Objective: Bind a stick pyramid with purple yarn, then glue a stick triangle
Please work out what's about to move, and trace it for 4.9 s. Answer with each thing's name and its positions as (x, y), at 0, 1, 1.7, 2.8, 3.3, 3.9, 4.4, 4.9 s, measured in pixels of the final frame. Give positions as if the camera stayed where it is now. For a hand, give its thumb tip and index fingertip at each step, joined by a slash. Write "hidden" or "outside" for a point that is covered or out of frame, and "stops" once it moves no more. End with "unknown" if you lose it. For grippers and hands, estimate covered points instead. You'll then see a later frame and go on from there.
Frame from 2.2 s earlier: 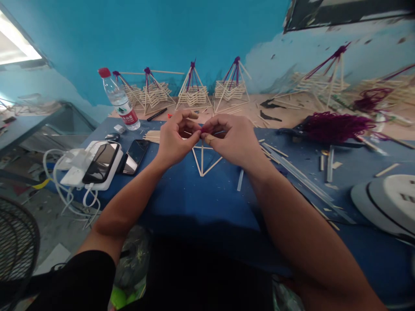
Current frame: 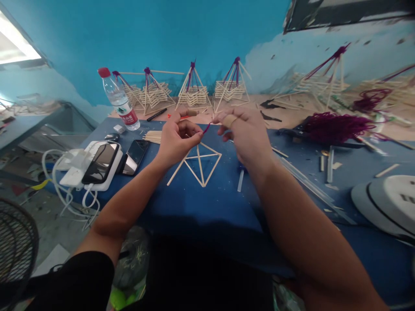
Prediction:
wooden stick pyramid frame: (200, 157) (199, 157) (203, 162) stops
purple yarn strand: (205, 130) (204, 133) (210, 141) (211, 140) (209, 140) (213, 148) (211, 141) (212, 143)
left hand: (207, 136)/(195, 115) (203, 136)/(191, 118) (209, 144)/(195, 125) (209, 141)/(194, 124) (210, 141)/(197, 121) (218, 148)/(204, 130) (209, 141)/(193, 127) (216, 143)/(195, 129)
right hand: (215, 117)/(217, 124) (206, 136)/(210, 142) (213, 148)/(223, 150) (233, 116)/(239, 119) (211, 144)/(213, 145) (217, 153)/(219, 155) (215, 133)/(230, 147) (208, 152)/(227, 156)

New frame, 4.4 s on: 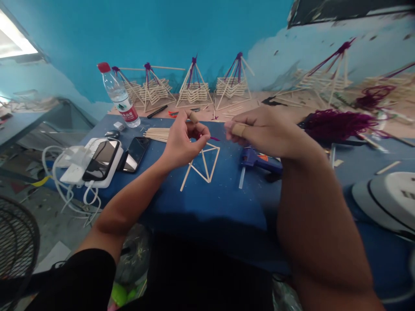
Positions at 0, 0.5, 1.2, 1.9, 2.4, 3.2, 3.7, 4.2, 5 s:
left hand: (211, 138)/(195, 124) (218, 140)/(197, 126) (215, 138)/(195, 124) (218, 141)/(195, 126) (215, 141)/(196, 127) (216, 139)/(195, 126) (212, 140)/(194, 126) (213, 140)/(193, 125) (208, 147)/(206, 113)
right hand: (218, 130)/(232, 143) (212, 148)/(230, 153) (220, 143)/(216, 148) (220, 147)/(220, 148) (221, 155)/(225, 157) (215, 147)/(207, 140) (219, 133)/(216, 142) (222, 137)/(213, 130) (212, 137)/(212, 136)

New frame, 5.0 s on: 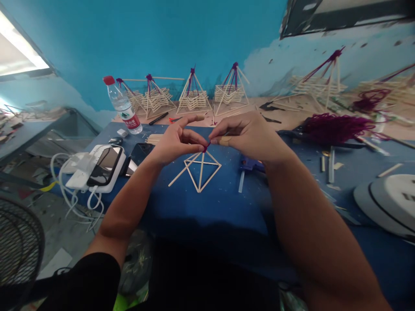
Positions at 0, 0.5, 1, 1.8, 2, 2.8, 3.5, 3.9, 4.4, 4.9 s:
wooden stick pyramid frame: (202, 167) (203, 167) (203, 166) (198, 158) (198, 156) (200, 155) (199, 156) (203, 156) stops
purple yarn strand: (206, 147) (207, 146) (207, 147) (200, 140) (201, 139) (200, 136) (202, 137) (206, 136) (205, 133) (202, 133)
left hand: (206, 152)/(204, 120) (209, 151)/(208, 120) (210, 148)/(200, 119) (204, 134)/(189, 121) (203, 133)/(188, 121) (204, 130)/(187, 121) (205, 133)/(187, 122) (212, 136)/(190, 123) (211, 137)/(192, 119) (206, 134)/(188, 110)
right hand: (210, 142)/(210, 142) (205, 146)/(209, 127) (204, 142)/(210, 136) (198, 144)/(203, 139) (203, 140)/(207, 138) (200, 137)/(202, 135) (202, 133)/(202, 134) (205, 133)/(205, 135) (201, 133)/(205, 132) (204, 132)/(205, 130)

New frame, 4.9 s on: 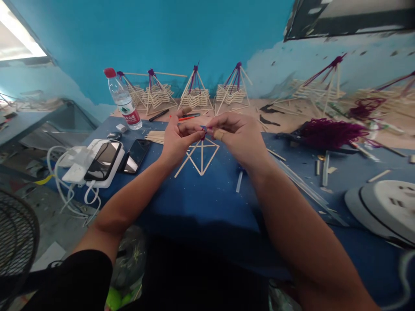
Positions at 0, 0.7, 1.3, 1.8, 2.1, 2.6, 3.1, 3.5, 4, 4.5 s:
wooden stick pyramid frame: (202, 152) (198, 159) (201, 158) (201, 159) (200, 159) (197, 154) (198, 158) (204, 161) stops
purple yarn strand: (204, 132) (205, 137) (202, 140) (203, 141) (202, 139) (199, 137) (199, 141) (203, 144) (200, 147) (201, 141)
left hand: (208, 133)/(190, 108) (213, 136)/(197, 113) (203, 131)/(197, 117) (203, 134)/(201, 118) (203, 133)/(198, 120) (202, 130)/(192, 118) (205, 133)/(193, 117) (204, 139)/(195, 114) (204, 144)/(196, 113) (205, 142)/(195, 124)
right hand: (206, 131)/(206, 129) (207, 134)/(205, 125) (205, 138)/(204, 129) (202, 135)/(209, 129) (201, 134)/(209, 126) (198, 139)/(201, 137) (202, 139)/(205, 142) (202, 139)/(205, 141) (199, 143)/(204, 145) (196, 138)/(203, 139)

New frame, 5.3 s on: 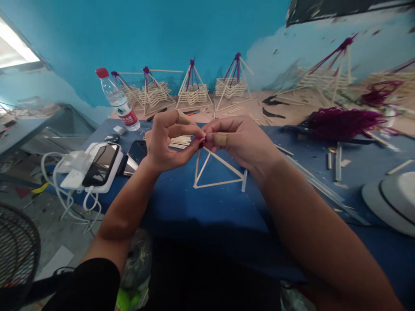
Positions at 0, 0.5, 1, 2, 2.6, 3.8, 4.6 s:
wooden stick pyramid frame: (211, 164) (210, 160) (208, 155) (209, 156) (208, 154) (205, 154) (200, 148)
purple yarn strand: (203, 142) (205, 138) (207, 137) (207, 136) (207, 134) (204, 133) (204, 130)
left hand: (206, 143)/(188, 124) (205, 146)/(192, 117) (209, 146)/(194, 119) (204, 140)/(193, 126) (203, 139)/(195, 127) (204, 134)/(190, 124) (202, 133)/(184, 128)
right hand: (198, 139)/(203, 138) (207, 139)/(208, 136) (213, 139)/(211, 138) (208, 135)/(208, 133) (200, 130)/(208, 133) stops

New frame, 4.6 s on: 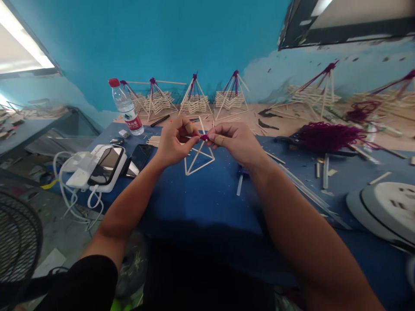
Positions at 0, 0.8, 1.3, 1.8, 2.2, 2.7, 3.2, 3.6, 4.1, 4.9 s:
wooden stick pyramid frame: (200, 153) (207, 152) (206, 153) (210, 153) (209, 152) (209, 152) (208, 152) (210, 150) (207, 154) (210, 149)
left hand: (203, 140)/(186, 134) (200, 142)/(205, 131) (199, 142)/(208, 135) (201, 142)/(208, 135) (201, 142)/(205, 131) (201, 142)/(204, 142) (204, 147)/(208, 150) (206, 146)/(212, 143) (204, 143)/(204, 134) (205, 146)/(195, 141)
right hand: (203, 138)/(207, 140) (202, 151)/(209, 154) (213, 144)/(210, 147) (234, 128)/(234, 124) (210, 137)/(208, 131) (213, 137)/(213, 140) (208, 142)/(210, 143) (209, 141)/(212, 140) (208, 146)/(209, 144) (208, 145)/(205, 145)

